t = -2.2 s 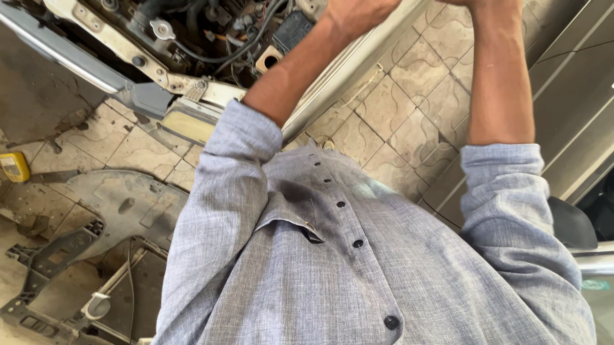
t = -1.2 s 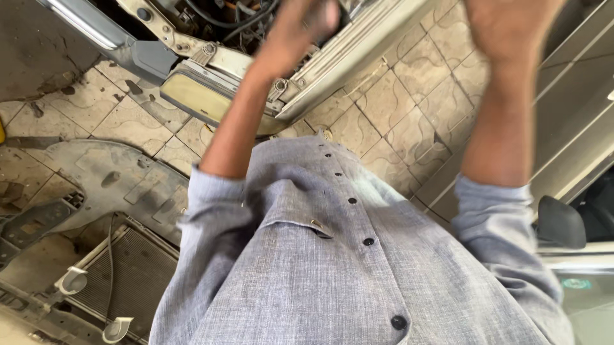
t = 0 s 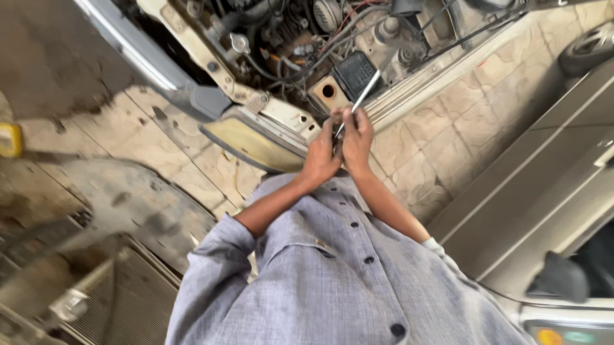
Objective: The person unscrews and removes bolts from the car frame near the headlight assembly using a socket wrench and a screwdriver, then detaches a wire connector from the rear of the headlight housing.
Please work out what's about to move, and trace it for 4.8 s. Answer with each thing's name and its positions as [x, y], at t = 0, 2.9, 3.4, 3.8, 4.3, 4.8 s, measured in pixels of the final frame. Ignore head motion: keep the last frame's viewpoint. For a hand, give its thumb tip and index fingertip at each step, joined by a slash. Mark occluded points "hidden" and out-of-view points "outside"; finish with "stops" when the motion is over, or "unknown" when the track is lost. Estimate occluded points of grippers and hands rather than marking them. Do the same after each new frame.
ratchet wrench with black grip and extension bar: hidden hidden hidden hidden [291, 57] [330, 69]
short steel socket: hidden hidden hidden hidden [332, 89] [348, 125]
left hand: [338, 138]/[335, 113] [235, 107]/[230, 105] [232, 104]/[226, 100] [235, 107]/[229, 102] [250, 87]/[221, 63] [316, 73]/[313, 51]

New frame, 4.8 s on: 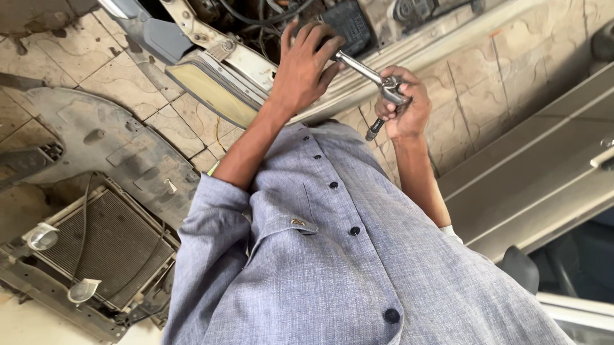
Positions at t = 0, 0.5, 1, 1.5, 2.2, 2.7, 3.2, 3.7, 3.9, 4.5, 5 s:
ratchet wrench with black grip and extension bar: [357, 66] [367, 72] [376, 49] [381, 60] [409, 41] [418, 49] [423, 48] [416, 47] [410, 51] [430, 57] [419, 85]
short steel socket: [370, 135] [364, 151] [395, 144] [413, 158] hidden hidden hidden hidden hidden hidden hidden
left hand: [339, 69]/[339, 42] [363, 73]/[353, 61] [370, 55]/[360, 32] [377, 72]/[412, 36] [386, 49]/[389, 36] [396, 42]/[379, 51] [398, 42]/[395, 42] [398, 46]/[387, 50] [396, 51]/[388, 52] [428, 71]/[436, 36] [381, 49]/[387, 46]
right hand: [405, 82]/[384, 75] [407, 80]/[388, 74] [426, 67]/[418, 47] [406, 91]/[428, 37] [428, 97]/[436, 85] [437, 112]/[429, 99] [431, 105]/[434, 99] [419, 96]/[430, 95] [413, 98]/[426, 98] [367, 113]/[364, 90] [410, 111]/[422, 110]

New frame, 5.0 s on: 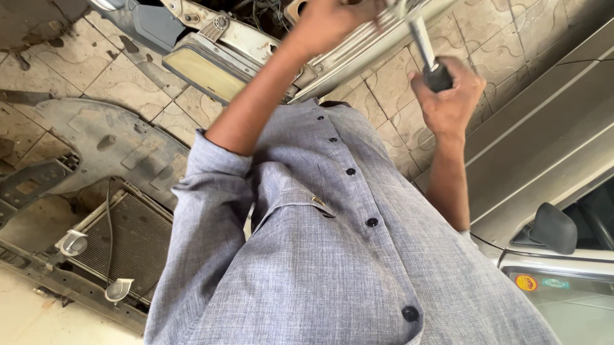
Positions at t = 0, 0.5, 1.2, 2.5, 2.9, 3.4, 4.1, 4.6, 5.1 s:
ratchet wrench with black grip and extension bar: [423, 43] [360, 95] [350, 97] [338, 104] [332, 102] [336, 78] [342, 72] [336, 56] [336, 62]
left hand: [376, 8]/[383, 4] [318, 64]/[329, 59] [319, 77]/[319, 65] [344, 71]/[328, 73] [329, 73]/[325, 66] [334, 50]/[331, 38] [313, 62]/[319, 51] [310, 58]/[315, 46] [310, 58]/[315, 49]
right hand: [415, 74]/[429, 71] [380, 113]/[386, 107] [377, 105]/[379, 103] [341, 120]/[352, 124] [332, 119]/[342, 116] [334, 99]/[346, 100] [355, 76]/[354, 73] [353, 49]/[355, 53] [351, 64]/[355, 61]

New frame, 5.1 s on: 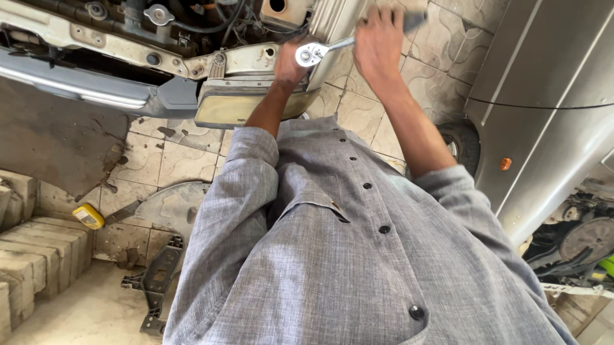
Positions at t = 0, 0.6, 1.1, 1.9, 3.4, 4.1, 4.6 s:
ratchet wrench with black grip and extension bar: [345, 43] [340, 77] [345, 38] [410, 115] [410, 115] [333, 98] hidden
short steel socket: hidden hidden hidden hidden [256, 130] [185, 99] [112, 67]
left hand: [319, 55]/[320, 44] [319, 50]/[320, 39] [322, 54]/[321, 43] [374, 107]/[366, 84] [260, 133]/[261, 129] [232, 140]/[245, 141] [130, 70]/[121, 60]
right hand: [362, 36]/[364, 31] [359, 89]/[354, 81] [373, 29]/[370, 9] [453, 88]/[411, 89] [402, 119]/[405, 118] [323, 105]/[327, 107] [266, 125]/[271, 125]

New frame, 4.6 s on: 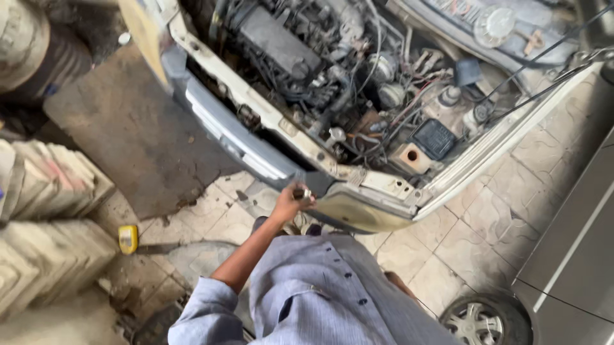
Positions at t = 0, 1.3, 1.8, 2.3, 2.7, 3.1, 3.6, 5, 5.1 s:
ratchet wrench with black grip and extension bar: hidden hidden hidden [323, 250] [360, 263] [363, 266] [365, 302] [466, 336] [472, 331]
shiny chrome socket: hidden hidden hidden hidden [367, 120] [366, 230] [366, 265] [429, 291] [427, 282]
right hand: [376, 278]/[376, 278] [316, 204]/[311, 216] [320, 216]/[311, 227] [324, 235]/[311, 244] [366, 261]/[354, 264] [363, 266]/[353, 265] [366, 299]/[355, 296] outside/[474, 326] [488, 339]/[475, 316]

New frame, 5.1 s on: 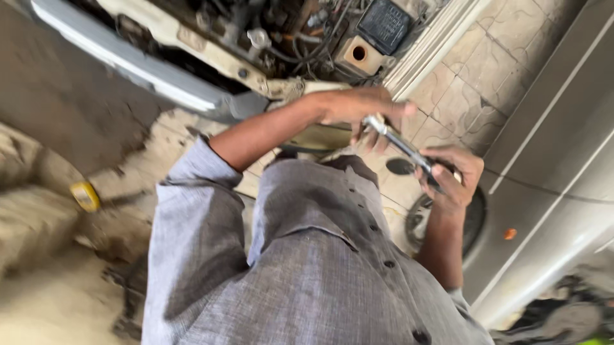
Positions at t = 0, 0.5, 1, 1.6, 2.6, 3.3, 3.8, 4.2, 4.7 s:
ratchet wrench with black grip and extension bar: [422, 165] [438, 135] [441, 138] [425, 133] [412, 103] [402, 109] [401, 107] [419, 97] [413, 98]
shiny chrome socket: [374, 125] [377, 127] [374, 146] hidden [377, 80] hidden hidden hidden hidden
left hand: [410, 110]/[388, 146] [406, 85]/[424, 123] [394, 114]/[404, 138] [400, 123]/[396, 113] [362, 140]/[360, 129] [379, 80]/[372, 65] [384, 65]/[377, 90] [407, 101]/[395, 84] [389, 65]/[383, 86]
right hand: [438, 166]/[426, 151] [465, 133]/[442, 123] [457, 136]/[436, 131] [416, 110]/[408, 108] [390, 99]/[391, 87] [374, 93]/[380, 69] [401, 112]/[409, 91] [420, 99]/[429, 94] [417, 108]/[437, 110]

